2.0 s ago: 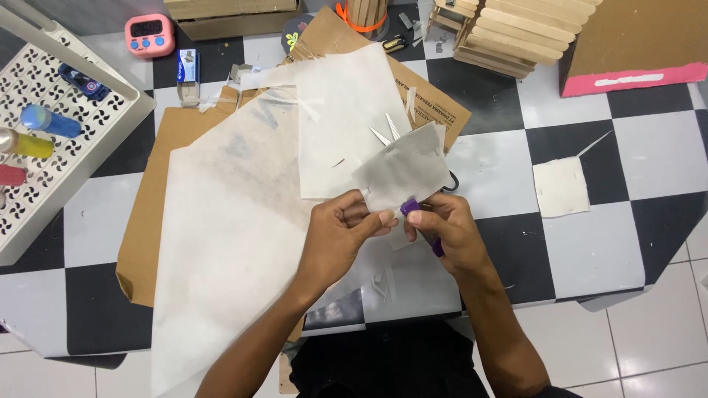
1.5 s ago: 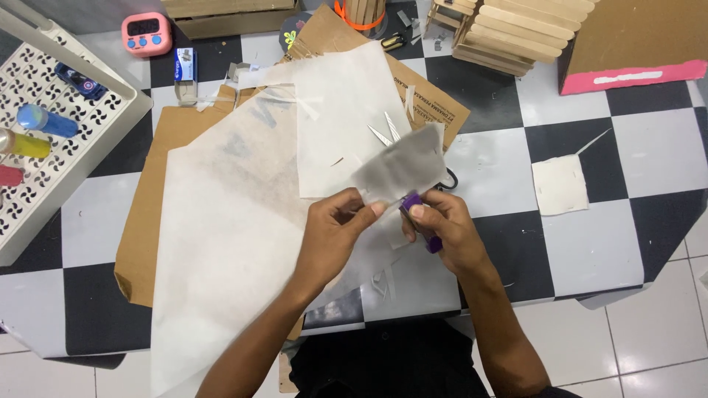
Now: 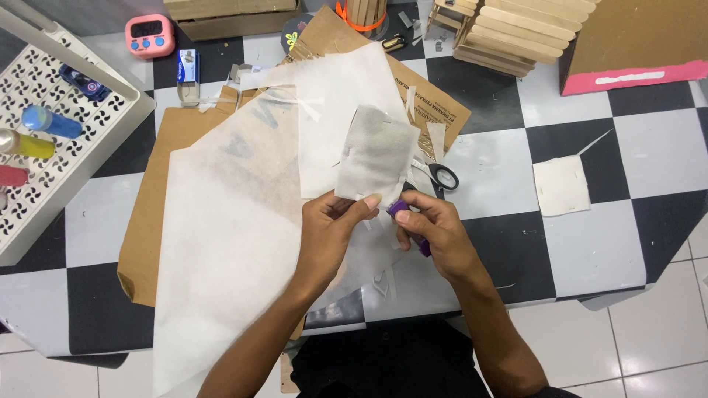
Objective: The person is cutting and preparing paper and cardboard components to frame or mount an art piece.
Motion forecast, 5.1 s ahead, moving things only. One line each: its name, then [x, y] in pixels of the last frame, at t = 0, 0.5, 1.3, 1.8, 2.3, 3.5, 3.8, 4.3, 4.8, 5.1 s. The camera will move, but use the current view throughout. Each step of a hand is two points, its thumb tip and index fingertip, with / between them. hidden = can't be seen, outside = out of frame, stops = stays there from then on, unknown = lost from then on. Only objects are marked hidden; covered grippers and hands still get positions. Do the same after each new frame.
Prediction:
white stapled paper pouch: [376, 158] [383, 160] [382, 171] [347, 169] [354, 171] [383, 175] [385, 168] [382, 164] stops
purple stapler: [409, 226] [412, 228] [417, 241] [415, 223] [400, 237] [425, 220] [439, 205] [408, 234] stops
left hand: [379, 199]/[375, 198] [371, 194]/[376, 199] [373, 204]/[371, 199] [359, 197]/[351, 194] [368, 199]/[359, 200] [365, 184]/[364, 184] [369, 196]/[366, 194] [367, 195]/[362, 194] [371, 198]/[365, 188] [373, 199]/[370, 191]
right hand: [397, 213]/[388, 212] [397, 217]/[390, 214] [400, 228]/[395, 228] [414, 214]/[395, 197] [397, 225]/[377, 208] [410, 205]/[407, 202] [437, 184]/[420, 175] [408, 208]/[382, 210] [393, 212]/[381, 216] [395, 211]/[384, 219]

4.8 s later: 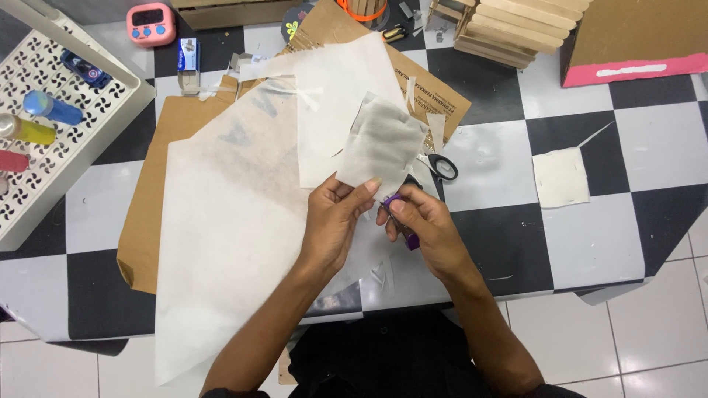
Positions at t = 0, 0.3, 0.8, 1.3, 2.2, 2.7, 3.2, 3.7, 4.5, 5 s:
white stapled paper pouch: [382, 145] [381, 148] [387, 146] [365, 149] [369, 152] [377, 157] [375, 153] [487, 167] [576, 182] [571, 185]
purple stapler: [403, 221] [404, 220] [403, 220] [411, 209] [406, 210] [408, 215] [415, 198] [460, 217] stops
left hand: [371, 187]/[366, 177] [373, 187]/[370, 180] [374, 180]/[374, 175] [367, 170]/[365, 165] [381, 177]/[373, 175] [376, 178]/[373, 182] [373, 168]/[372, 168] [488, 179]/[474, 159] [562, 181]/[549, 147] [455, 118]/[426, 108]
right hand: [393, 199]/[381, 204] [395, 199]/[384, 207] [393, 194]/[389, 205] [404, 187]/[391, 187] [394, 190]/[382, 198] [391, 188]/[389, 206] [396, 198]/[420, 175] [541, 193]/[531, 170] [598, 210]/[598, 201] [511, 173]/[512, 164]

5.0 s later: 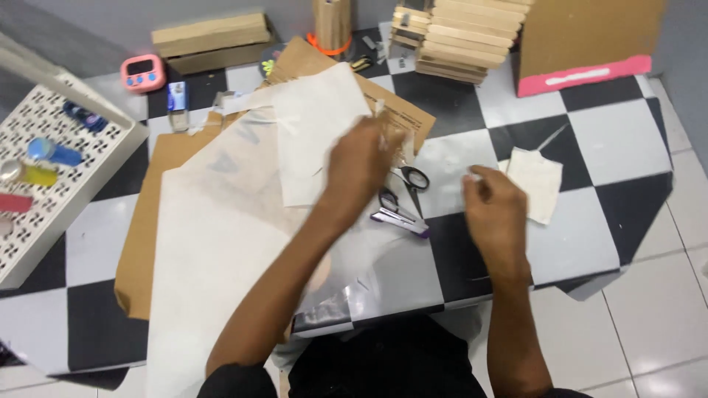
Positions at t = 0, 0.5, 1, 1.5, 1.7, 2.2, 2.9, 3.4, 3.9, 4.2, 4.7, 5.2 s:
purple stapler: [400, 222] [375, 227] [388, 192] [374, 193] [365, 197] [336, 208] stops
black-handled scissors: [395, 175] [395, 175] [395, 175] [395, 175] [395, 175] [316, 199] [339, 198] [451, 112] [486, 115] [546, 127] [604, 120] [580, 140]
printed brown cardboard sheet: [374, 105] [374, 105] [374, 105] [374, 105] [374, 105] [374, 105] [374, 105] [324, 95] [333, 95] [354, 51] [402, 36] [372, 80]
thin white sheet with ragged edge: [315, 133] [314, 143] [279, 168] [261, 179] [258, 178] [262, 172] [273, 179] [258, 174] [245, 174] [245, 176] [180, 175] [180, 175]
left hand: [409, 132]/[386, 126] [284, 163]/[277, 166] [231, 196]/[225, 196] [185, 208]/[185, 200] [198, 203]/[192, 193] [263, 169]/[236, 141] [248, 88]/[245, 79] [227, 79]/[224, 70] [239, 86]/[223, 54] [244, 105]/[229, 71] [219, 91]/[235, 82] [229, 121]/[215, 104]
right hand: [468, 177]/[468, 169] [376, 230]/[383, 191] [388, 197]/[400, 171] [378, 210]/[379, 186] [366, 205]/[365, 191] [332, 229]/[327, 200] [356, 229]/[354, 194] [403, 142]/[461, 109] [428, 130]/[473, 109] [474, 125]/[529, 124] [502, 129]/[582, 91] [523, 155]/[588, 125]

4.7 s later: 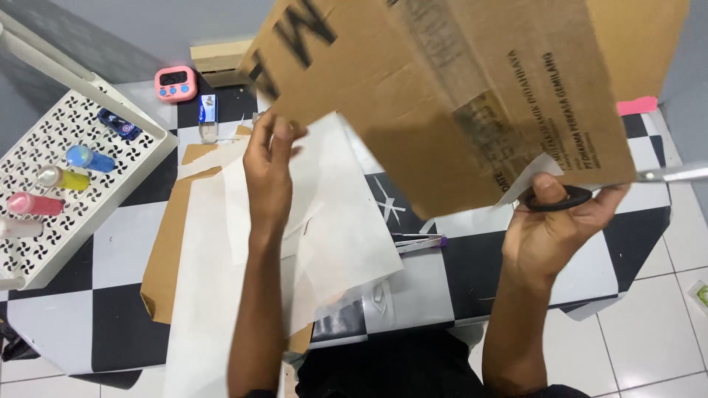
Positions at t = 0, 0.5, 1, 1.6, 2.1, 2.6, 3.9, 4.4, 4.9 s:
black-handled scissors: [631, 179] [601, 191] [391, 242] [441, 233] [498, 196] [495, 235] [380, 294] [382, 277] [389, 272]
printed brown cardboard sheet: [454, 88] [417, 118] [396, 125] [382, 126] [383, 152] [384, 165] [355, 137] [360, 135] [358, 128]
left hand: [282, 123]/[291, 110] [285, 149]/[269, 129] [306, 144]/[293, 133] [267, 196]/[239, 172] [322, 232]/[322, 232] [313, 248]/[294, 213] [347, 241]/[319, 224] [347, 230]/[328, 218] [347, 226]/[330, 215]
right hand: [536, 176]/[611, 150] [551, 198]/[612, 177] [405, 266]/[395, 236] [461, 303]/[425, 233] [503, 210]/[475, 172] [446, 219]/[450, 182] [381, 308]/[380, 280] [385, 296]/[384, 279] [378, 292]/[380, 271]

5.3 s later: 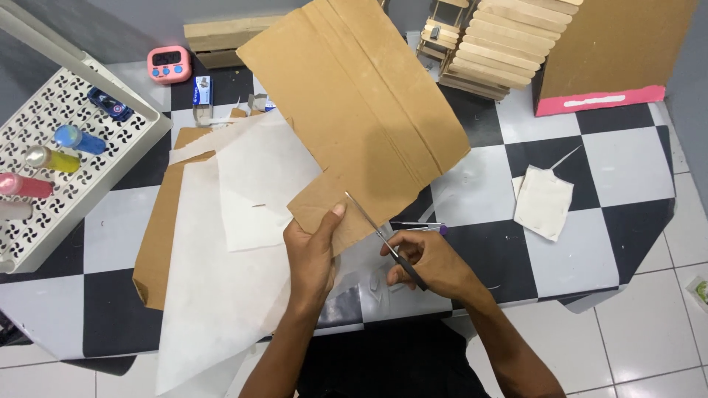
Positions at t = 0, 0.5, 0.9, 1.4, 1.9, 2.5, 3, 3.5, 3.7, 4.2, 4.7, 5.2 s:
black-handled scissors: [384, 240] [381, 238] [385, 236] [384, 233] [380, 230] [380, 222] [378, 221] [385, 224] [384, 223] [389, 222] [382, 224] [383, 219]
printed brown cardboard sheet: [356, 113] [348, 108] [347, 109] [352, 108] [356, 108] [333, 118] [325, 122] [331, 124] [333, 127] [336, 128] [346, 127] [349, 121]
small cardboard rectangle: hidden hidden hidden hidden hidden [345, 226] [343, 230] [348, 233] [348, 232] [345, 234] [315, 226] [308, 238]
left hand: [342, 200]/[332, 194] [342, 200]/[331, 192] [339, 194]/[333, 191] [349, 201]/[343, 198] [341, 189]/[338, 190] [349, 198]/[344, 200] [346, 203]/[340, 202] [351, 217]/[323, 178] [350, 216]/[323, 174] [353, 221]/[326, 175] [314, 214]/[284, 178] [312, 224]/[293, 194]
right hand: [380, 281]/[382, 256] [375, 281]/[378, 256] [379, 274]/[384, 253] [377, 271]/[380, 247] [372, 272]/[376, 247] [376, 245]/[385, 242] [378, 249]/[385, 239] [381, 246]/[389, 239] [382, 245]/[390, 238] [391, 242]/[399, 236] [388, 250]/[382, 225] [388, 246]/[386, 205]

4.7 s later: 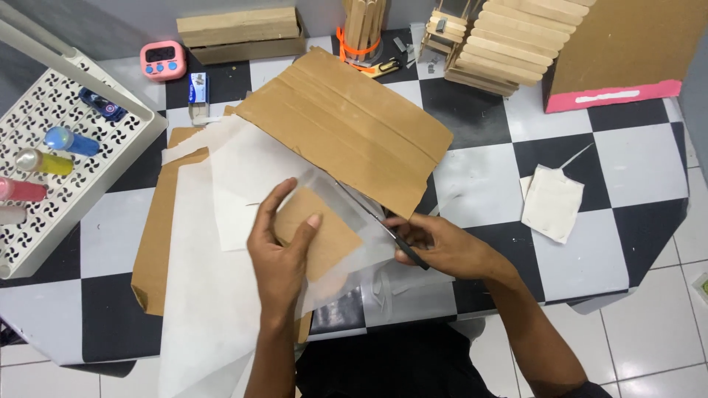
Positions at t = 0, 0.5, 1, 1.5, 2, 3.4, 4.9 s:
black-handled scissors: [386, 228] [387, 223] [401, 164] [398, 165] [398, 165] hidden [437, 208]
small cardboard rectangle: [316, 232] [309, 243] [304, 233] [231, 211] [245, 235] [339, 113] [312, 183]
thin white sheet with ragged edge: [269, 175] [269, 175] [269, 175] [287, 193] [255, 191] [434, 190] [413, 210]
left hand: [315, 219]/[284, 181] [313, 230]/[293, 197] [300, 222]/[282, 197] [195, 226]/[186, 197] [194, 234]/[190, 216] [338, 85]/[322, 78] [333, 178]/[339, 163]
right hand: [392, 256]/[385, 228] [392, 252]/[390, 207] [416, 190]/[420, 168] [277, 252]/[269, 221] [261, 223]/[267, 215] [479, 150]/[473, 161] [450, 244]/[427, 202]

